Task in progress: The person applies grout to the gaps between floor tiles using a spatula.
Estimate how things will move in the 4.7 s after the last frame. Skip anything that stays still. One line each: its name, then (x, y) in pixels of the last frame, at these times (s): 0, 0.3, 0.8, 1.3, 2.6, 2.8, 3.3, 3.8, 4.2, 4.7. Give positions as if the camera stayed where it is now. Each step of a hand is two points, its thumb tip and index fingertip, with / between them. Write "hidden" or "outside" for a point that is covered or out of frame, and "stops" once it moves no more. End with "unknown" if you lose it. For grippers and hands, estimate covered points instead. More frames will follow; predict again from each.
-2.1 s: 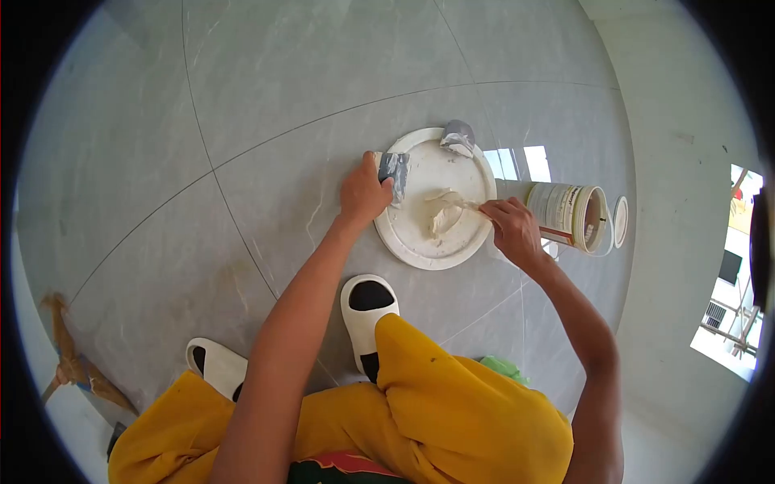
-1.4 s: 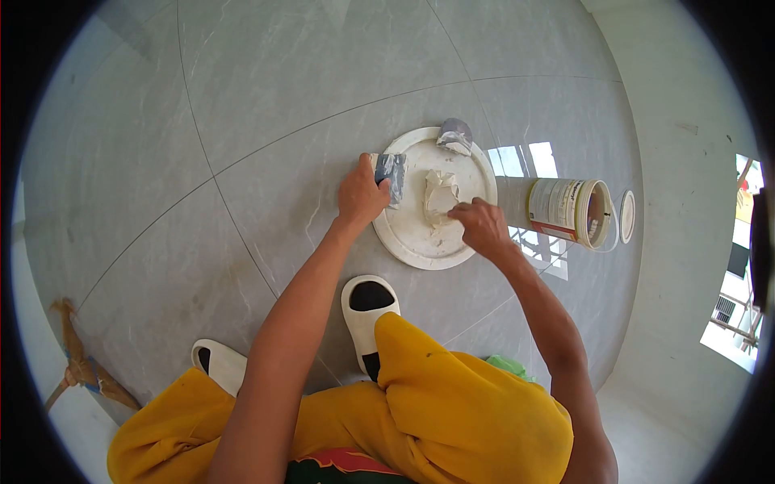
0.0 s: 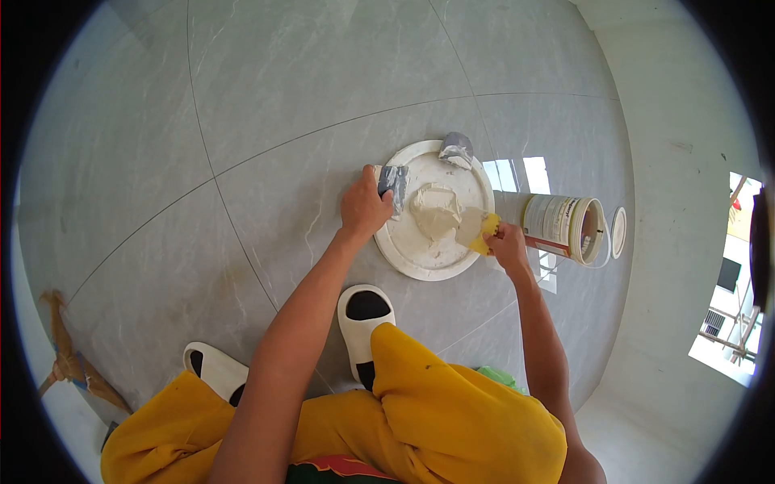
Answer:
yellow plastic spreader: (477, 230) (462, 213) (449, 198) (476, 209) (444, 214) (443, 212) (471, 207) (414, 194) (481, 232) (445, 230)
right hand: (482, 239)/(481, 233) (465, 222)/(465, 215) (463, 207)/(452, 199) (477, 210)/(478, 208) (467, 228)/(454, 217) (463, 226)/(450, 215) (475, 208)/(472, 204) (430, 191)/(423, 190) (484, 246)/(483, 234) (458, 239)/(443, 230)

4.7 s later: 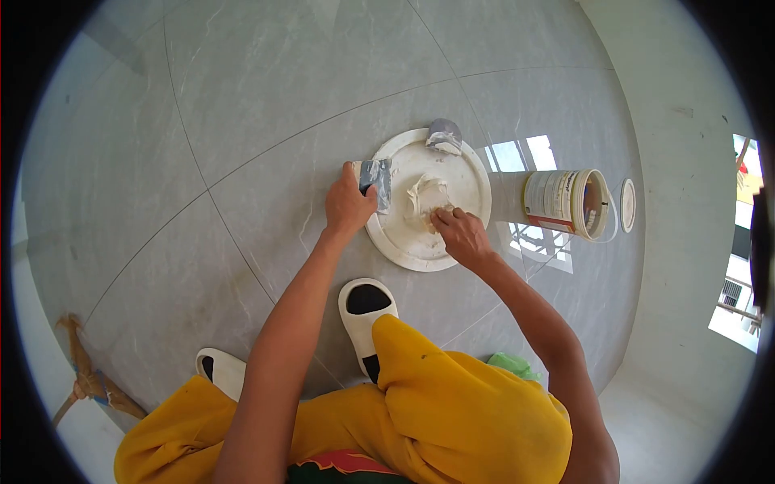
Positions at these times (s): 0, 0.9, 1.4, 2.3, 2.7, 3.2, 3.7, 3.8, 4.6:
dark metal scraper: (374, 181) (397, 203) (426, 210) (378, 194) (420, 214) (420, 191) (421, 212) (426, 213) (429, 203)
yellow plastic spreader: (436, 217) (489, 212) (469, 219) (477, 232) (474, 244) (480, 228) (493, 201) (487, 201) (486, 218)
left hand: (372, 186)/(352, 167) (386, 198)/(383, 191) (411, 205)/(414, 192) (364, 187)/(360, 181) (405, 213)/(409, 200) (411, 201)/(410, 189) (410, 206)/(414, 199) (408, 201)/(414, 191) (412, 199)/(417, 189)
right hand: (451, 224)/(434, 217) (497, 228)/(497, 217) (476, 236)/(467, 217) (485, 236)/(481, 231) (467, 246)/(464, 225) (485, 239)/(481, 229) (497, 212)/(492, 199) (494, 211)/(488, 198) (479, 224)/(486, 203)

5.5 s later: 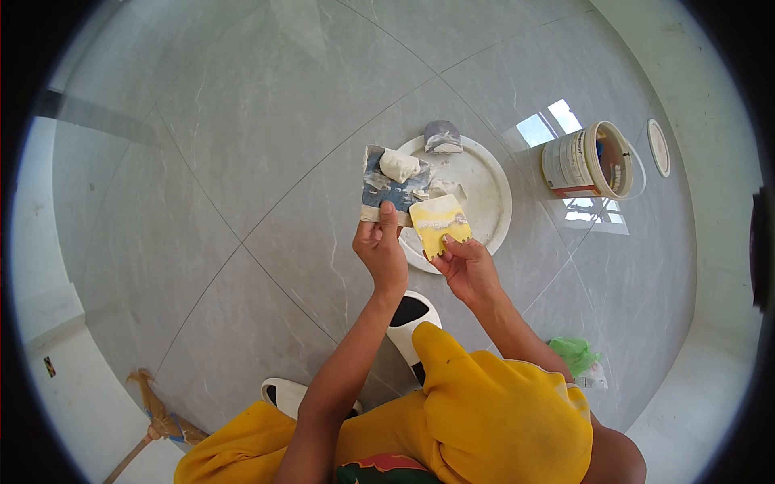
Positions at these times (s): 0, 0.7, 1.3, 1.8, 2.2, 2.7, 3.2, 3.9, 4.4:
dark metal scraper: (392, 185) (404, 206) (407, 211) (368, 185) (390, 187) (411, 212) (394, 200) (220, 153) (347, 271)
yellow plastic spreader: (440, 225) (473, 201) (455, 199) (448, 211) (432, 221) (479, 218) (273, 117) stops
gray rounded grout float: (442, 137) (442, 137) (442, 137) (442, 137) (442, 137) (442, 137) (442, 137) (442, 137) (502, 176)
left hand: (386, 205)/(392, 198) (391, 216)/(393, 210) (382, 202)/(397, 195) (345, 193)/(354, 191) (381, 205)/(385, 203) (388, 210)/(396, 207) (373, 192)/(380, 182) (188, 142)/(209, 129) (323, 263)/(336, 257)
right hand: (447, 236)/(441, 226) (479, 211)/(473, 204) (469, 203)/(458, 190) (461, 218)/(454, 210) (440, 228)/(434, 226) (476, 225)/(477, 206) (518, 229)/(523, 227) (465, 140)/(455, 121) (505, 176)/(504, 169)

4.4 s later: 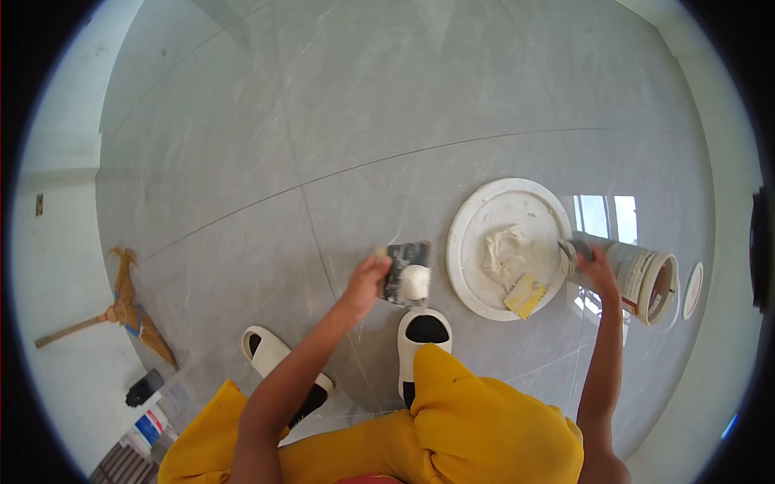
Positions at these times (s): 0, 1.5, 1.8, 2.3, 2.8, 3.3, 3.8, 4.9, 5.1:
dark metal scraper: (404, 273) (100, 255) (130, 267) (236, 237) (195, 200) (182, 162) stops
gray rounded grout float: (574, 254) (398, 241) (553, 120) (273, 237) (240, 268) (275, 185) (270, 218) (299, 242) (312, 294)
left hand: (386, 254)/(399, 252) (101, 254)/(107, 244) (119, 262)/(130, 248) (220, 225)/(234, 217) (182, 197)/(191, 191) (170, 166)/(176, 160) stops
right hand: (578, 256)/(579, 248) (404, 247)/(389, 224) (565, 124)/(555, 109) (297, 250)/(265, 228) (248, 281)/(241, 266) (275, 195)/(285, 197) (270, 237)/(275, 232) (313, 256)/(303, 243) (322, 311)/(318, 298)

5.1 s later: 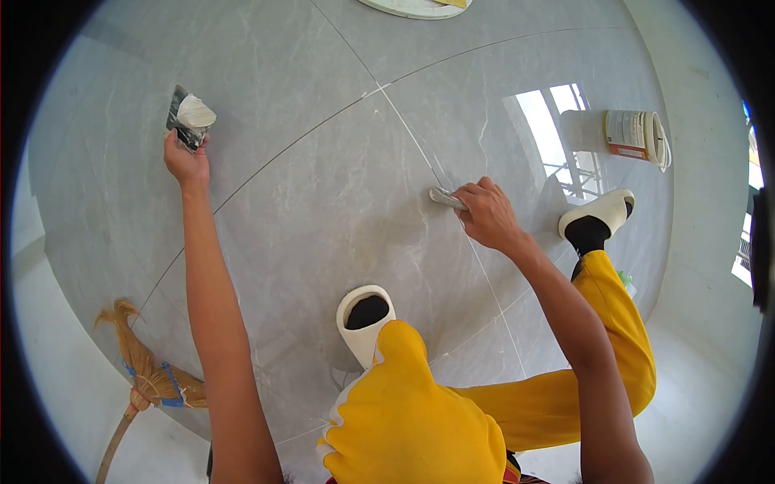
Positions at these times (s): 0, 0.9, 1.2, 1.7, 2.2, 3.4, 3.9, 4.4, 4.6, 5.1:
gray rounded grout float: (448, 198) (448, 221) (435, 143) (469, 237) (474, 237) (390, 84) (494, 237) (407, 80) (412, 88) (442, 73)
right hand: (466, 211)/(457, 199) (451, 243)/(448, 229) (457, 151)/(442, 141) (486, 247)/(477, 235) (473, 262)/(477, 251) (398, 78)/(391, 89) (496, 242)/(494, 241) (432, 84)/(415, 74) (429, 95)/(420, 89) (458, 83)/(455, 81)

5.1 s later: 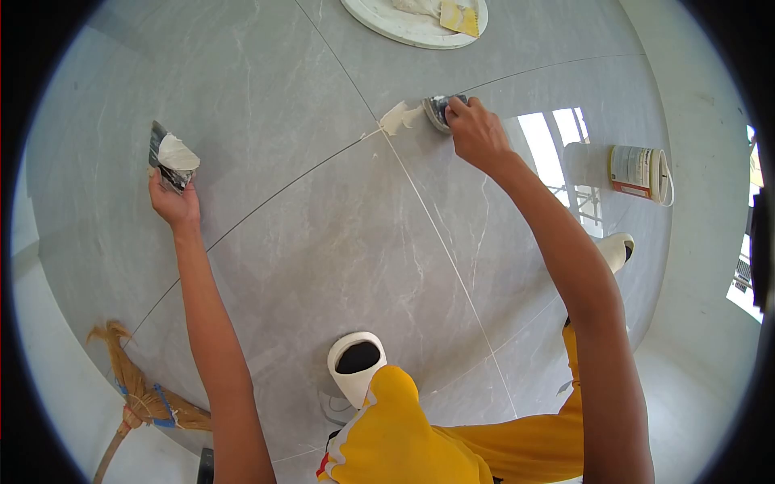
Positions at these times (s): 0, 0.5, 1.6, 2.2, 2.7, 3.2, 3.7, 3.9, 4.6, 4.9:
dark metal scraper: (171, 156) (174, 155) (168, 171) (171, 381) outside (209, 467) (176, 402) (170, 387) (472, 98) (435, 53)
gray rounded grout float: (443, 113) (373, 120) (376, 87) (420, 78) (507, 64) (487, 66) (499, 65) (456, 73) (550, 97) (538, 84)
left hand: (154, 169)/(161, 150) (155, 169)/(161, 150) (144, 185)/(153, 166) (134, 386)/(140, 349) outside/(238, 479) (200, 469)/(194, 438) (153, 404)/(162, 365) (139, 374)/(159, 329) (458, 75)/(443, 80) (416, 28)/(399, 33)
right hand: (460, 126)/(456, 122) (367, 140)/(377, 140) (399, 87)/(387, 84) (445, 79)/(432, 77) (522, 72)/(509, 61) (504, 76)/(494, 69) (517, 72)/(509, 67) (475, 74)/(462, 73) (568, 113)/(560, 83) (558, 97)/(543, 76)

